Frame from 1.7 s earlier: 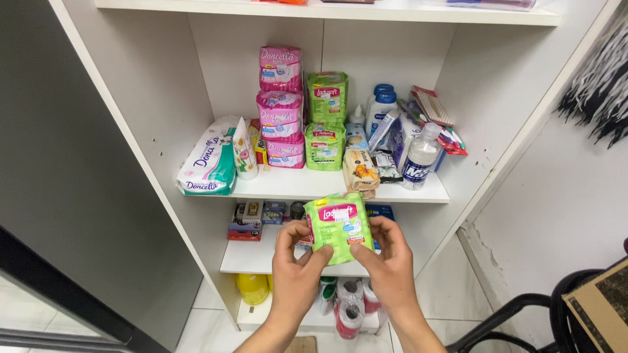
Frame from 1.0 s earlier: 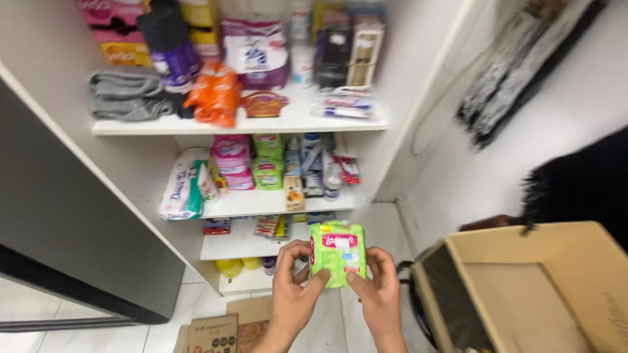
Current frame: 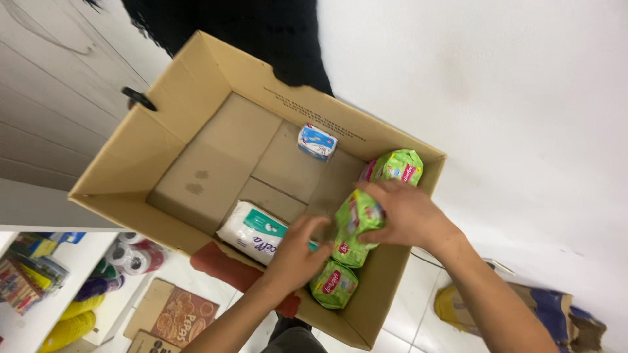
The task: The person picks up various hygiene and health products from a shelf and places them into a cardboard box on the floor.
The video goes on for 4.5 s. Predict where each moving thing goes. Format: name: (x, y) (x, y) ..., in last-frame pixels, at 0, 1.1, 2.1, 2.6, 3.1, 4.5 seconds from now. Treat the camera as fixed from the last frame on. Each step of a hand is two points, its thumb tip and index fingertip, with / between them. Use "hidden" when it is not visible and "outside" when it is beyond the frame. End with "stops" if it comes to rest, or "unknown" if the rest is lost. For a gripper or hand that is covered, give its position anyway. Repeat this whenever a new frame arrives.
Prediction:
green Ladysoft pad pack: (359, 216) (371, 203) hidden hidden hidden hidden
left hand: (332, 243)/(329, 222) (379, 267)/(373, 235) outside unknown
right hand: (361, 243)/(353, 188) (362, 226)/(381, 186) outside unknown

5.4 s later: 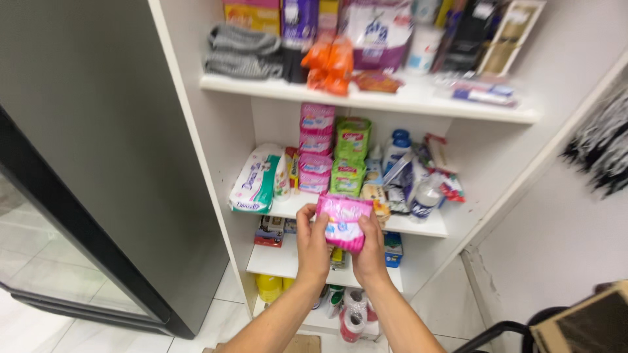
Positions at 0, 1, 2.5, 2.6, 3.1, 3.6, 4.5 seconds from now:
pink Doncella pad pack: (343, 222) outside outside outside hidden hidden hidden
left hand: (326, 214)/(322, 207) outside unknown

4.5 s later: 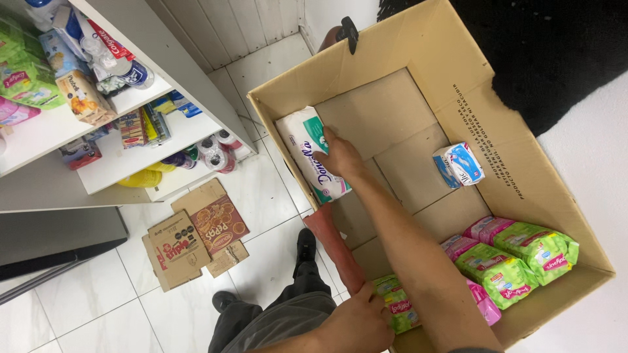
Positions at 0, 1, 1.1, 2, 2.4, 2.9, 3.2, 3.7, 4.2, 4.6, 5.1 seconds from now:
pink Doncella pad pack: hidden outside outside outside outside outside outside (98, 199) (90, 208) (45, 238) (168, 235)
left hand: (377, 329)/(373, 334) outside (217, 343)/(214, 338) (39, 165)/(23, 151) (13, 136)/outside outside outside (58, 196)/(73, 190) (45, 204)/(65, 198) outside/(8, 222) (101, 195)/(134, 188)
right hand: (315, 152)/(327, 126) (125, 231)/(159, 238) (110, 234)/(137, 236) (54, 166)/(55, 160) outside (2, 163)/outside outside (79, 186)/(85, 167) (67, 193)/(75, 174) (7, 217)/(26, 185) (169, 224)/(172, 176)

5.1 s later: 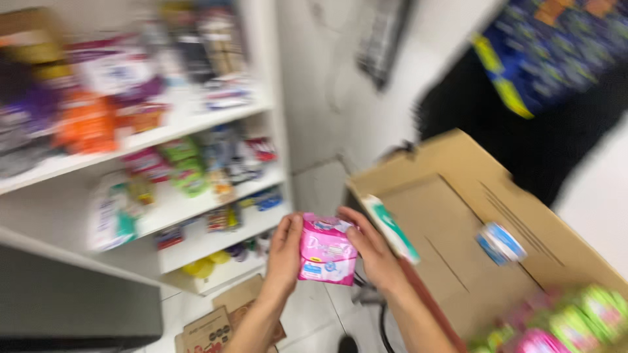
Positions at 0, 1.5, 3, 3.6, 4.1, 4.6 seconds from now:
pink Doncella pad pack: (328, 250) outside hidden hidden hidden hidden
green Ladysoft pad pack: (190, 178) (190, 178) (190, 178) (190, 178) (190, 178) (174, 181)
left hand: (300, 218)/(310, 219) outside (304, 325)/(310, 317) (207, 269)/(205, 258) (178, 210)/(159, 194) (180, 193)/(160, 180)
right hand: (349, 230)/(340, 210) outside (310, 336)/(327, 332) (202, 254)/(206, 246) (184, 210)/(191, 176) (184, 198)/(190, 173)

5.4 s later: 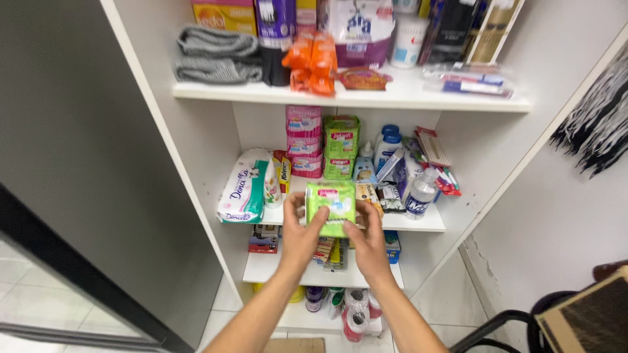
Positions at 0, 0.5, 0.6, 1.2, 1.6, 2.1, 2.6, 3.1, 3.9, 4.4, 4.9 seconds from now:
green Ladysoft pad pack: (331, 208) (365, 290) (381, 300) outside outside outside outside outside stops
left hand: (331, 205)/(309, 194) (357, 288)/(334, 265) (373, 299)/(345, 271) outside outside outside outside outside outside (339, 313)/(332, 310) (328, 240)/(325, 229)
right hand: (341, 217)/(353, 199) (406, 303)/(400, 269) (423, 320)/(415, 277) unknown

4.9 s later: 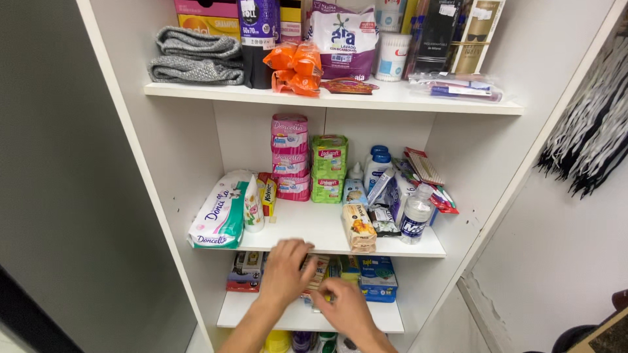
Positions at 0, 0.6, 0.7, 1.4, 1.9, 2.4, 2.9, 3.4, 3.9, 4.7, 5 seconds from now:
green Ladysoft pad pack: (329, 156) (328, 154) (329, 153) (315, 259) (337, 303) outside outside hidden outside outside outside
left hand: (316, 260)/(312, 248) (313, 246)/(308, 240) (315, 245)/(309, 238) (296, 254)/(282, 228) (332, 293)/(316, 265) (625, 317)/(530, 261) outside unknown
right hand: (314, 293)/(317, 297) (335, 171)/(337, 137) (334, 173)/(336, 141) (323, 248)/(333, 220) (351, 292)/(362, 269) outside unknown

